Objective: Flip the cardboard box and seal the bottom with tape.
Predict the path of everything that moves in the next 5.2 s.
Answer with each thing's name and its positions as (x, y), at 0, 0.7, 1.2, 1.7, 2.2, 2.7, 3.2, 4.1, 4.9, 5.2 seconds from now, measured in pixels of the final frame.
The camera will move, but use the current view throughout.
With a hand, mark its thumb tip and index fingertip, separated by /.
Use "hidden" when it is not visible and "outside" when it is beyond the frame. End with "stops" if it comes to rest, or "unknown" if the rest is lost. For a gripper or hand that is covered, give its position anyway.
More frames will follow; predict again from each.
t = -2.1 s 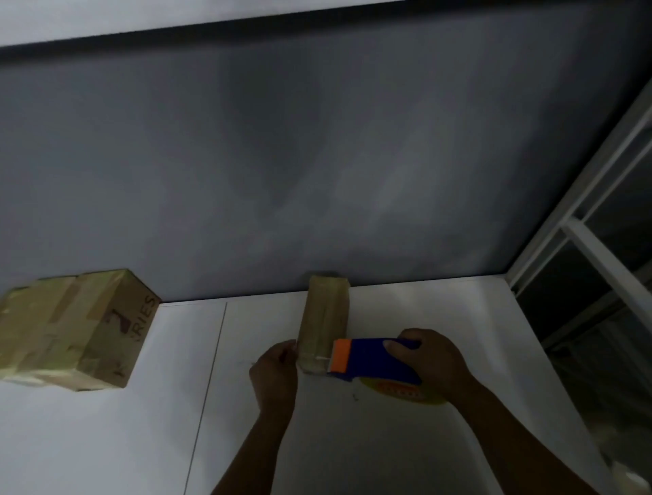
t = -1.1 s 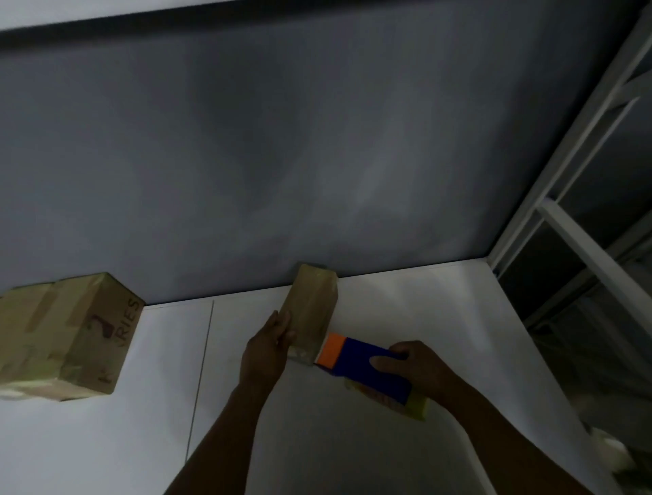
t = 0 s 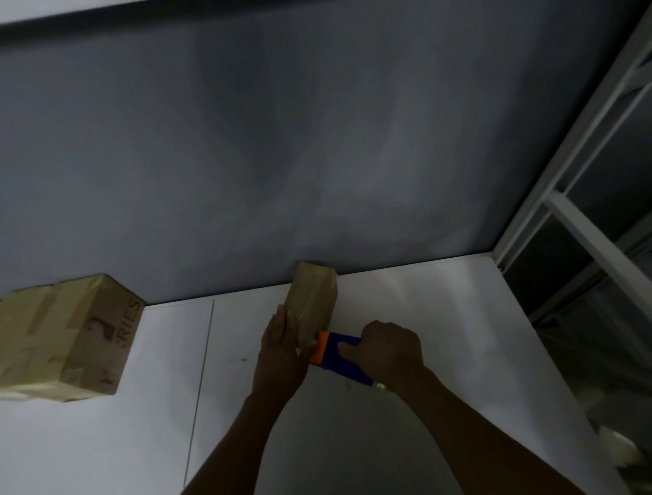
narrow taped cardboard box: (310, 304) (303, 316) (299, 321) (300, 321) (306, 322) (303, 321) (307, 320) stops
blue and orange tape dispenser: (348, 358) (406, 336) (403, 334) stops
left hand: (318, 338)/(290, 311) (306, 345)/(283, 313) (302, 350)/(284, 323) (299, 377)/(295, 341) (290, 358)/(278, 336) (300, 358)/(290, 338) (298, 364)/(295, 341) (296, 374)/(296, 349) (302, 358)/(291, 310) (295, 353)/(292, 308)
right hand: (340, 340)/(371, 352) (384, 324)/(404, 347) (371, 342)/(392, 328) (314, 352)/(326, 329) (330, 346)/(334, 327) (324, 339)/(321, 316) (325, 347)/(321, 320) (334, 344)/(328, 326) (320, 348)/(323, 326) (325, 338)/(327, 328)

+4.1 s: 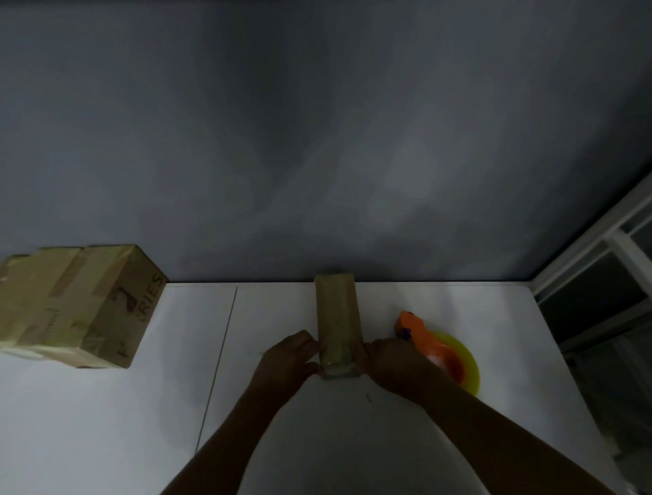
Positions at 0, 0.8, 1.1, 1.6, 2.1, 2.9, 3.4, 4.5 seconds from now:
narrow taped cardboard box: (339, 325) (339, 324) (341, 324) (337, 322) (350, 349) (345, 334) stops
blue and orange tape dispenser: (438, 354) (438, 354) (438, 354) (438, 354) (438, 354) (435, 358) (436, 347) (440, 380)
left hand: (320, 379)/(322, 354) (330, 364)/(325, 313) (321, 357)/(324, 310) (339, 346)/(308, 321) (327, 362)/(323, 311) (347, 352)/(355, 340) (347, 343)/(343, 319) (367, 333)/(377, 330)
right hand: (364, 354)/(359, 334) (348, 356)/(352, 334) (357, 347)/(357, 336) (367, 386)/(351, 351) (381, 330)/(378, 312) (409, 388)/(426, 362) (469, 333)/(453, 351) (484, 343)/(447, 359)

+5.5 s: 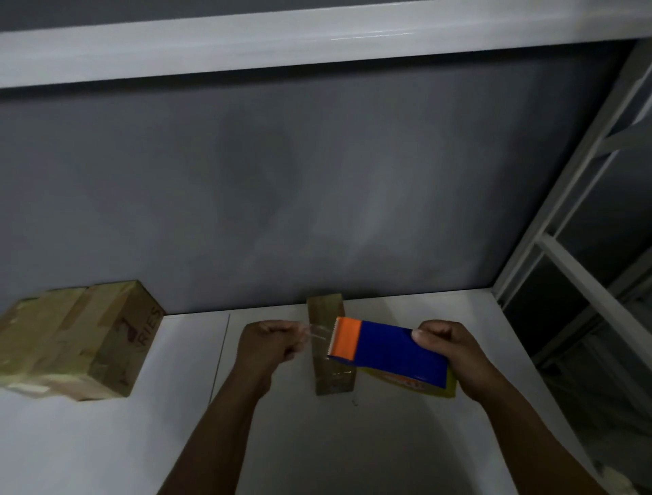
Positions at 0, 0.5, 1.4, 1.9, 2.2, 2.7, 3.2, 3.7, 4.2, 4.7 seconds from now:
narrow taped cardboard box: (330, 344) (330, 344) (330, 344) (328, 336) (330, 332) (337, 330) (340, 332) (340, 330) (334, 327) (334, 330)
blue and orange tape dispenser: (393, 355) (390, 364) (373, 358) (375, 363) (375, 364) (375, 362) (410, 351) (403, 363) (390, 370) (400, 374)
left hand: (303, 327)/(307, 326) (308, 364)/(313, 367) (308, 364)/(304, 371) (308, 374)/(315, 365) (319, 347)/(307, 330) (328, 338)/(326, 320) (329, 338)/(330, 319) (331, 337)/(328, 319) (339, 343)/(329, 317) (340, 345)/(325, 320)
right hand: (409, 332)/(413, 353) (390, 338)/(398, 355) (371, 335)/(388, 353) (375, 339)/(390, 357) (373, 343)/(385, 360) (376, 343)/(382, 360) (406, 338)/(414, 348) (400, 353)/(408, 364) (389, 366)/(396, 378) (400, 371)/(406, 378)

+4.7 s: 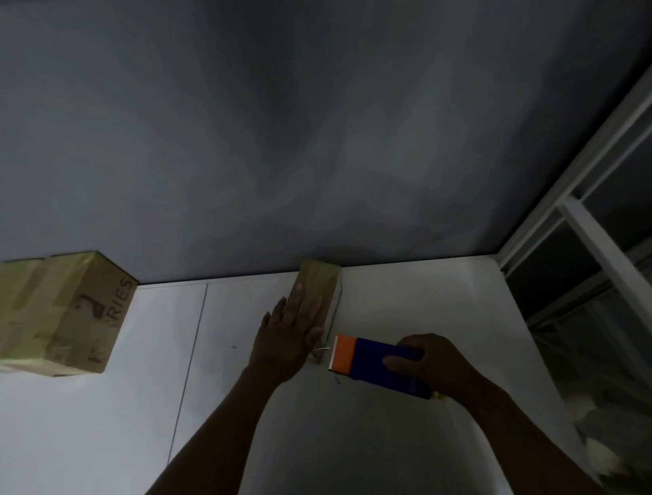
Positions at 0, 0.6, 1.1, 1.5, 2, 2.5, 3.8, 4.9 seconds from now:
narrow taped cardboard box: (316, 306) (315, 304) (308, 310) (300, 328) (298, 331) (301, 333) (305, 330) (300, 342)
blue and orange tape dispenser: (383, 365) (361, 357) (397, 324) (410, 327) (410, 337) stops
left hand: (320, 326)/(306, 295) (319, 329)/(317, 303) (319, 330)/(312, 295) (311, 342)/(305, 310) (304, 352)/(294, 319) (298, 354)/(279, 317) (300, 377)/(293, 345) (298, 348)/(280, 323)
right hand: (383, 360)/(391, 364) (351, 337)/(384, 355) (397, 311)/(418, 331) (383, 349)/(406, 336) (323, 380)/(329, 339) (333, 359)/(344, 337) (311, 374)/(317, 364) (315, 354)/(336, 319)

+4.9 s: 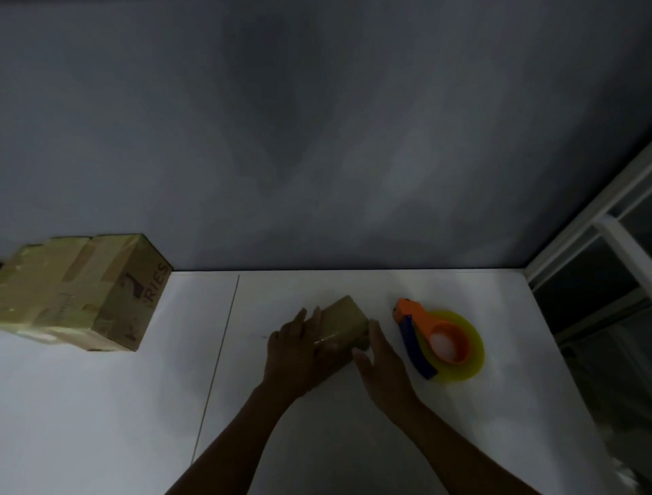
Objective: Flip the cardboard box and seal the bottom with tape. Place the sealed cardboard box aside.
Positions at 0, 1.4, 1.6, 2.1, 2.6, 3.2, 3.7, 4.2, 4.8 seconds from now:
narrow taped cardboard box: (334, 335) (331, 353) (321, 352) (148, 403) outside outside outside outside outside
left hand: (336, 339)/(313, 316) (300, 364)/(269, 337) (296, 376)/(259, 348) (77, 451)/(59, 419) outside outside outside outside outside
right hand: (350, 347)/(370, 316) (369, 333)/(370, 348) (351, 342)/(360, 328) (195, 382)/(203, 357) outside outside outside outside outside

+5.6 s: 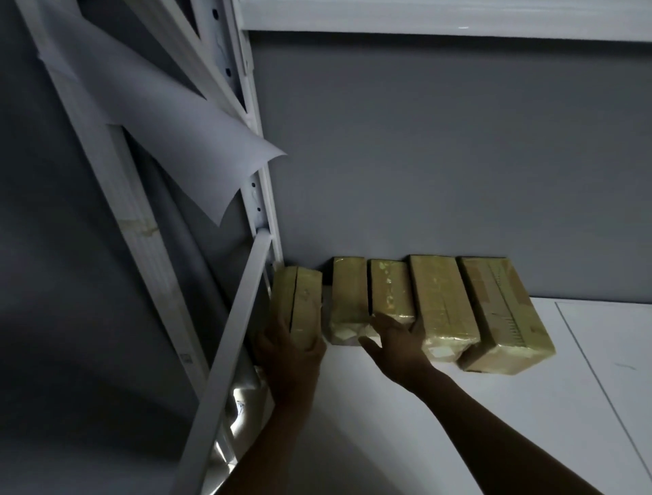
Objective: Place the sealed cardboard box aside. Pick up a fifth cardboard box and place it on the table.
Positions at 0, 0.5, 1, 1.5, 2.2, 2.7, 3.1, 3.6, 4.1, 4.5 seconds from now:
cardboard box with white shipping label: (296, 306) (367, 309) outside outside outside outside outside outside outside outside
left hand: (327, 342)/(282, 317) (379, 381)/(335, 315) outside outside outside outside outside outside outside outside
right hand: (360, 336)/(368, 313) (415, 305)/(418, 280) outside outside outside outside outside outside outside outside

